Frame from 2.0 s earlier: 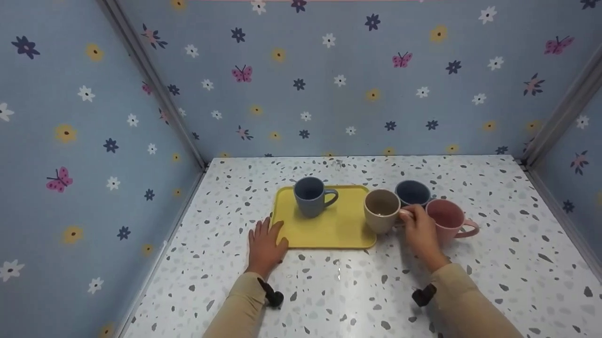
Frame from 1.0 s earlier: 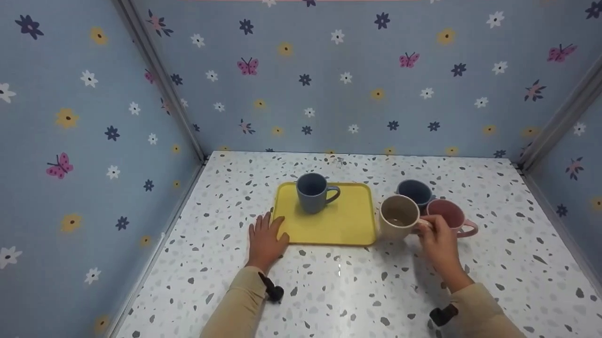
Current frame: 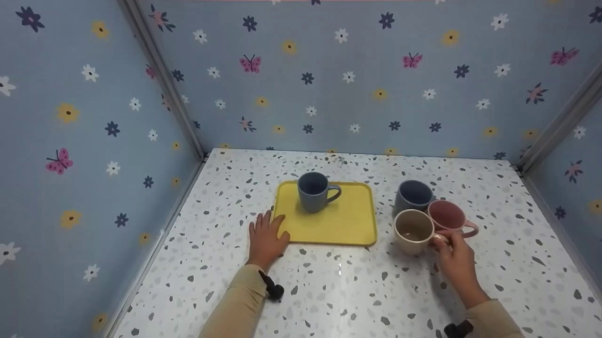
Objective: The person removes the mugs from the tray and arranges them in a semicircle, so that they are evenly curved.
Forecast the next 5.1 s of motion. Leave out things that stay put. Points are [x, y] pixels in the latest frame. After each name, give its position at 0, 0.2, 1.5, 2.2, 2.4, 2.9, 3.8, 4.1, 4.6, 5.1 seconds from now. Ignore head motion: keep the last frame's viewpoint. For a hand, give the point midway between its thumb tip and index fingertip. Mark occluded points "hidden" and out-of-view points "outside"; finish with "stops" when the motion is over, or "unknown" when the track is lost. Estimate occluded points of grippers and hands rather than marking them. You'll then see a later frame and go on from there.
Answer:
right hand: [428, 231] [429, 231] [435, 227] [405, 183] [395, 178] [376, 172] [338, 177] [331, 180] [337, 206] [333, 209]

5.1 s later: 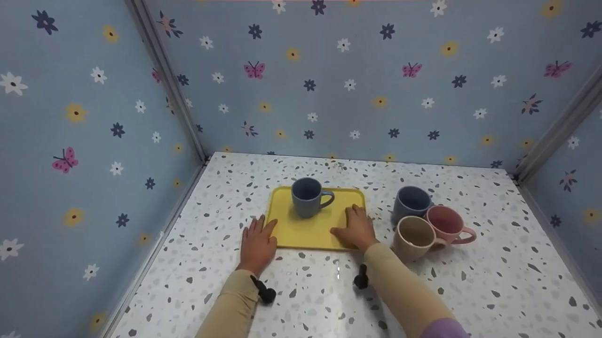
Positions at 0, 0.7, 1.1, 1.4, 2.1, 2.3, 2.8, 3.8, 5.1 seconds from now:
blue mug: [307, 197] [307, 197] [307, 197] [286, 201] [284, 203] [288, 204] [304, 202] [334, 209] [362, 223]
yellow tray: [316, 218] [297, 221] stops
left hand: [267, 223] [247, 227] stops
right hand: [333, 213] [307, 204] [300, 194] [294, 195] [295, 200] [299, 199] [316, 197] [350, 205] [374, 227]

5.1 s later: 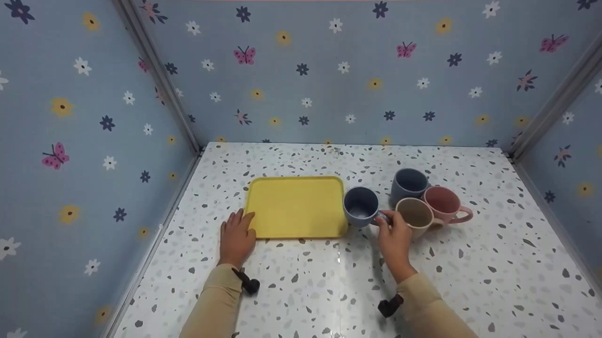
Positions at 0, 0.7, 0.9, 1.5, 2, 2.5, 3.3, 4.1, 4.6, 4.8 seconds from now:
blue mug: [360, 207] [367, 216] [372, 216] [376, 217] stops
right hand: [372, 210] [376, 222] [379, 223] [385, 226] [387, 227] [387, 229] [391, 227] [395, 164] stops

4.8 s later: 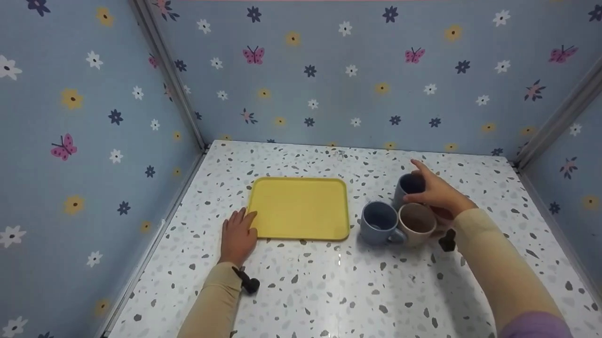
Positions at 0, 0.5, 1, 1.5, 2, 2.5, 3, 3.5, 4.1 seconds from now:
blue mug: [410, 190] [411, 189] [412, 190] [412, 190] [416, 189] [418, 187] [417, 187] [420, 185] [428, 185]
right hand: [400, 173] [404, 176] [409, 183] [409, 183] [413, 182] [418, 180] [411, 178] [416, 180] [424, 185]

